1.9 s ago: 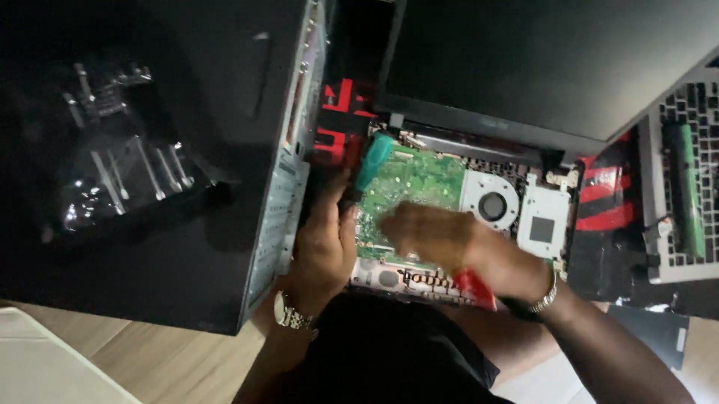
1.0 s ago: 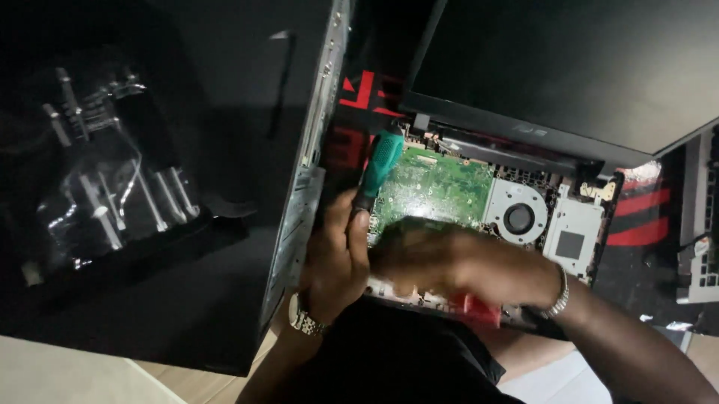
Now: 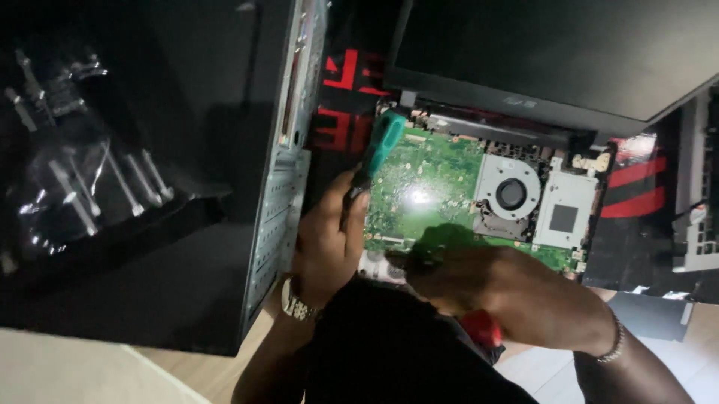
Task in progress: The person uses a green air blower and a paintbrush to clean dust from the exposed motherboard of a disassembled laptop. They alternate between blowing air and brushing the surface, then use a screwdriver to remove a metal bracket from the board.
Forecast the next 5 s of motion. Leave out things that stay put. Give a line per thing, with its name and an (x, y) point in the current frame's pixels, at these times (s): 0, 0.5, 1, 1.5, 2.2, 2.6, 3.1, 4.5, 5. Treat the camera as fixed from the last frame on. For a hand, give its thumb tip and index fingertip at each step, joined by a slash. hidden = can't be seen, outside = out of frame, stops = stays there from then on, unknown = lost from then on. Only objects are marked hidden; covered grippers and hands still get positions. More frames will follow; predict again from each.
green-handled screwdriver: (374, 159) (381, 169) (368, 159) (377, 154) (383, 166) (383, 167) (378, 153) (383, 154) (392, 155)
wooden paintbrush with red tip: (449, 301) (573, 208) (437, 161) (500, 136) (593, 179) (614, 252) (624, 281) (572, 344) (532, 274)
left hand: (364, 203)/(356, 174) (368, 204)/(361, 177) (370, 202)/(351, 172) (372, 195)/(355, 171) (375, 203)/(363, 178) (377, 199)/(367, 174) (373, 191)/(368, 161) (374, 190)/(368, 162) (380, 190)/(373, 163)
right hand: (439, 315)/(414, 296) (529, 230)/(526, 222) (419, 156)/(410, 139) (496, 143)/(489, 128) (561, 180)/(576, 192) (598, 226)/(590, 234) (602, 271)/(590, 271) (576, 345)/(547, 317) (519, 276)/(515, 257)

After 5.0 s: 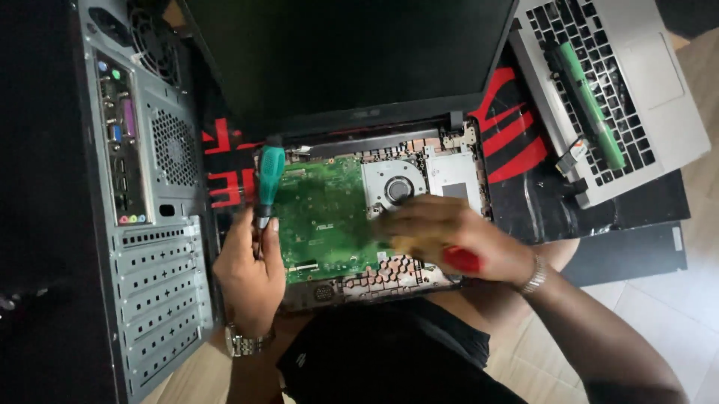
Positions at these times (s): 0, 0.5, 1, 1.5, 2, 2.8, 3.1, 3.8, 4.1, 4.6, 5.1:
green-handled screwdriver: (267, 192) (263, 194) (264, 194) (264, 195) (262, 191) (260, 191) (261, 194) (260, 191) (216, 199) (214, 209) (222, 205)
wooden paintbrush with red tip: (418, 245) (425, 219) (459, 242) (507, 256) (538, 238) (514, 137) (478, 143) (465, 138) (364, 133) (231, 150) (232, 149)
left hand: (271, 225)/(251, 206) (269, 224)/(249, 204) (268, 222)/(249, 204) (270, 226)/(250, 208) (270, 223)/(251, 205) (268, 226)/(249, 207) (264, 222)/(247, 205) (265, 223)/(245, 204) (233, 228)/(210, 212) (228, 239)/(206, 219) (237, 238)/(214, 216)
right hand: (412, 250)/(394, 236) (414, 234)/(404, 227) (438, 274)/(424, 264) (468, 275)/(459, 269) (505, 254)/(509, 249) (492, 164)/(487, 161) (464, 150)/(465, 136) (444, 153)/(454, 145) (353, 148)/(355, 144) (225, 175)/(239, 169) (231, 185)/(264, 172)

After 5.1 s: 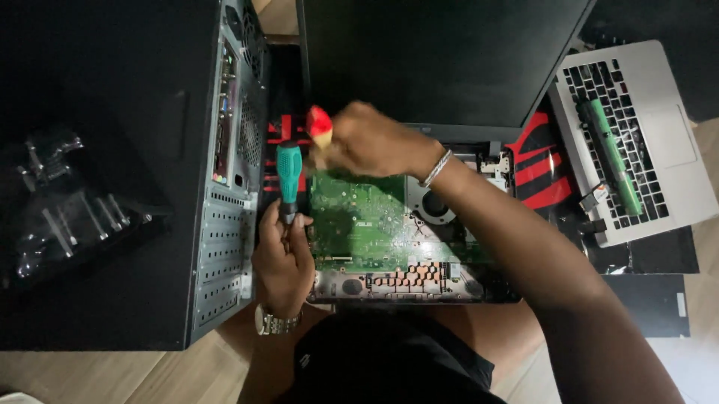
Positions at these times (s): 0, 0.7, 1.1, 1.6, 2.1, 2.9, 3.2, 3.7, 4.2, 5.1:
green-handled screwdriver: (289, 189) (289, 184) (294, 186) (317, 194) (511, 305) (600, 285) (608, 264) (604, 273) (428, 201) (428, 186)
wooden paintbrush with red tip: (320, 139) (651, 157) (715, 178) (657, 192) (672, 199) stops
left hand: (296, 220)/(278, 198) (300, 220)/(280, 201) (302, 215)/(287, 196) (316, 221)/(302, 202) (474, 312)/(486, 292) (481, 312)/(483, 253) (447, 284)/(481, 254) (498, 329)/(484, 268) (407, 235)/(400, 236) (416, 213)/(404, 232)
right hand: (312, 169)/(341, 164) (604, 176)/(602, 159) (695, 186)/outside (668, 209)/(681, 202) (503, 317)/(509, 286) (568, 281)/(680, 274) (596, 271)/(716, 261) (575, 276)/(669, 246) (485, 214)/(503, 180) (474, 206)/(488, 173)

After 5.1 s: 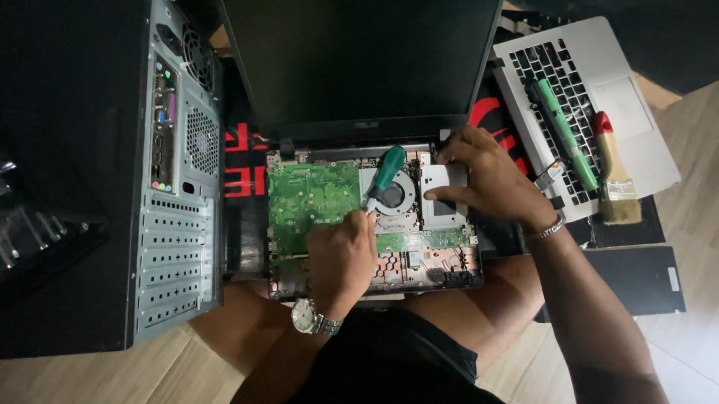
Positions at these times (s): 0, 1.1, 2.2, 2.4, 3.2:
green-handled screwdriver: (381, 183) (389, 182) (410, 187) stops
wooden paintbrush with red tip: (615, 168) (615, 168) (615, 168) (615, 168) (661, 210)
silver metal drive bracket: (443, 196) (443, 188) (401, 280) (380, 274) (363, 251)
left hand: (372, 211)/(364, 230) (392, 217)/(371, 229) (420, 319)/(374, 214) (382, 294)/(374, 209) (298, 256)/(358, 235)
right hand: (431, 198)/(440, 165) (442, 169)/(437, 157) (434, 320)/(440, 293) (572, 212)/(593, 203) (651, 239)/(664, 226)

